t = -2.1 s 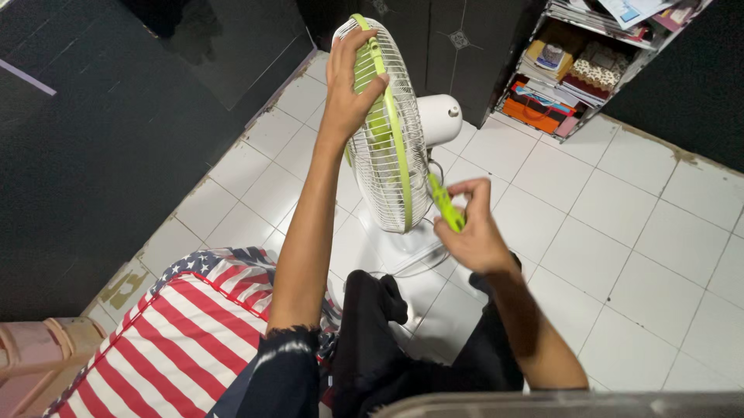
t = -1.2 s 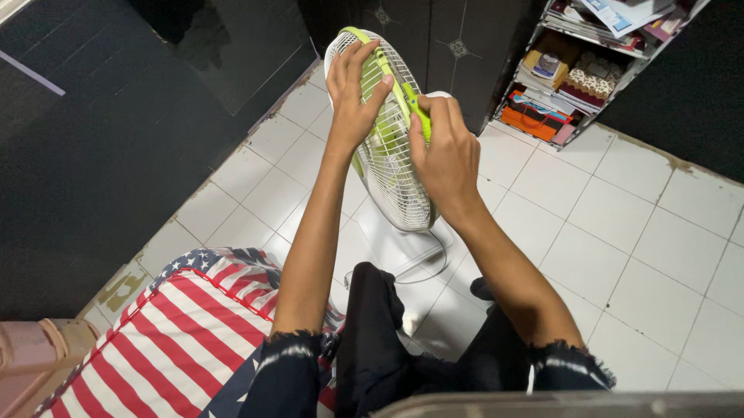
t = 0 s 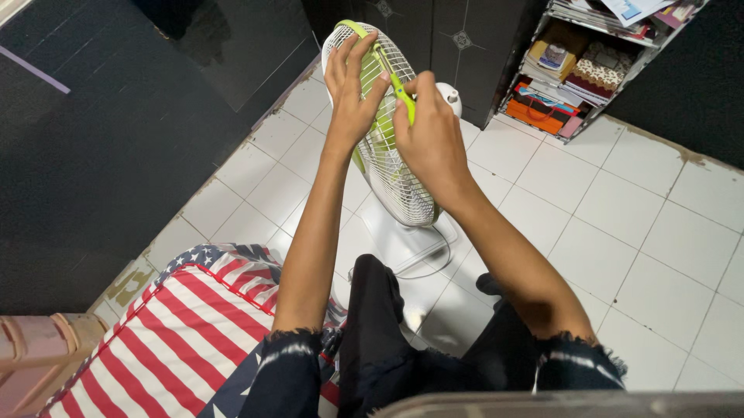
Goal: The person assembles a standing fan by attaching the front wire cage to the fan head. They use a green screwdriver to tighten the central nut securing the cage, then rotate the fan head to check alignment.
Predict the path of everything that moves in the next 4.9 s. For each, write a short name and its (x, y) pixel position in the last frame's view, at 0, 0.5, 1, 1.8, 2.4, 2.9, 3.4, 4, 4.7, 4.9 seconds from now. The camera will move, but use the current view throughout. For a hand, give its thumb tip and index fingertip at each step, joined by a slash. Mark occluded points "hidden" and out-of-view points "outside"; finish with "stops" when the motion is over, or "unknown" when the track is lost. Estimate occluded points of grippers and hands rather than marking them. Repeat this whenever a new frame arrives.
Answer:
green screwdriver: (401, 93) (405, 79) (408, 83) (405, 73) (406, 73) (408, 79) (403, 72) (406, 70) (408, 64) (415, 72)
right hand: (398, 100)/(409, 90) (411, 105)/(423, 96) (412, 104)/(429, 79) (410, 93)/(427, 89) (418, 98)/(432, 89) (412, 105)/(433, 80) (419, 73)/(419, 87) (417, 62)/(414, 83) (422, 61)/(425, 78) (424, 91)/(440, 70)

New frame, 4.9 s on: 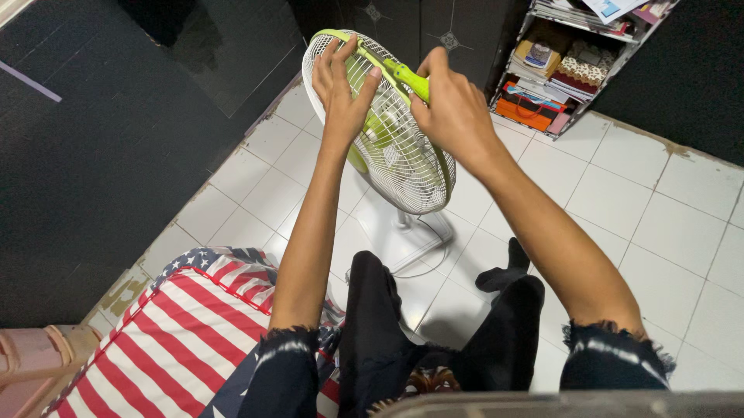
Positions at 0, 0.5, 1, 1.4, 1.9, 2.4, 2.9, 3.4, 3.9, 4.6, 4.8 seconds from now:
right hand: (413, 93)/(427, 74) (395, 100)/(424, 75) (402, 74)/(406, 93) (404, 87)/(420, 82) (402, 107)/(423, 85) (397, 80)/(396, 91) (399, 93)/(409, 88) (402, 95)/(418, 88) (399, 93)/(417, 89) (403, 97)/(418, 79) (400, 95)/(414, 88)

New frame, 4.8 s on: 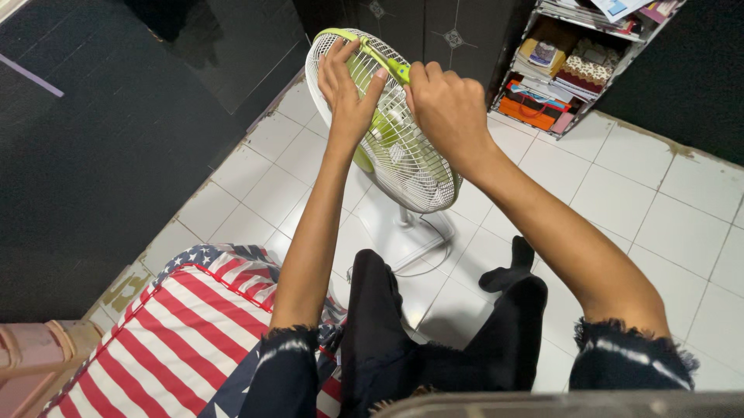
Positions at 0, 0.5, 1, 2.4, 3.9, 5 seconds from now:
white and green standing fan: (386, 128) (387, 127) (388, 128) (386, 126) (380, 140) (381, 147)
green screwdriver: (399, 71) (405, 79) (401, 72) (397, 66) (422, 65) (418, 92)
left hand: (385, 77)/(355, 44) (388, 76)/(359, 41) (384, 78)/(358, 45) (386, 73)/(356, 42) (376, 97)/(331, 63) (290, 101)/(281, 109)
right hand: (405, 90)/(420, 83) (408, 93)/(424, 79) (411, 77)/(412, 89) (406, 78)/(419, 75) (432, 74)/(425, 79) (406, 88)/(402, 87)

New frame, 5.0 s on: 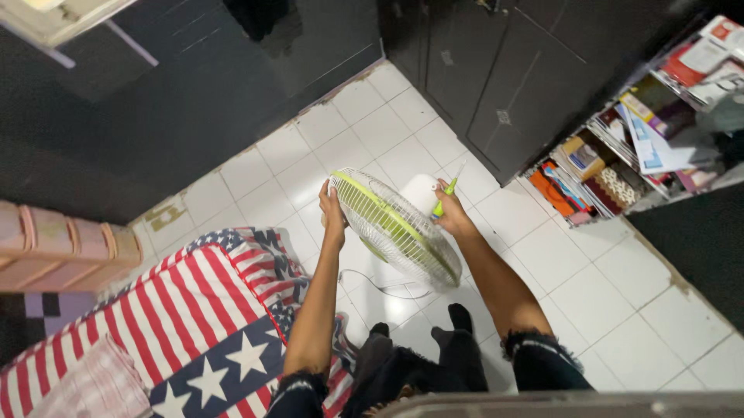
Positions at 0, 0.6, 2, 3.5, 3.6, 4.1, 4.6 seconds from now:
white and green standing fan: (398, 229) (396, 226) (390, 269) (392, 223) (391, 220) (383, 214) (367, 227)
green screwdriver: (448, 192) (438, 157) (475, 335) (410, 284) (403, 282) (390, 267) (403, 274)
left hand: (331, 189)/(326, 181) (328, 209)/(311, 211) (368, 370)/(364, 361) (396, 257)/(397, 248) (393, 255)/(393, 246) (393, 247)/(390, 243) (383, 235)/(369, 228)
right hand: (437, 188)/(437, 179) (426, 167)/(424, 159) (466, 340)/(468, 330) (399, 284)/(414, 274) (395, 284)/(407, 272) (381, 268)/(391, 253) (398, 279)/(399, 273)

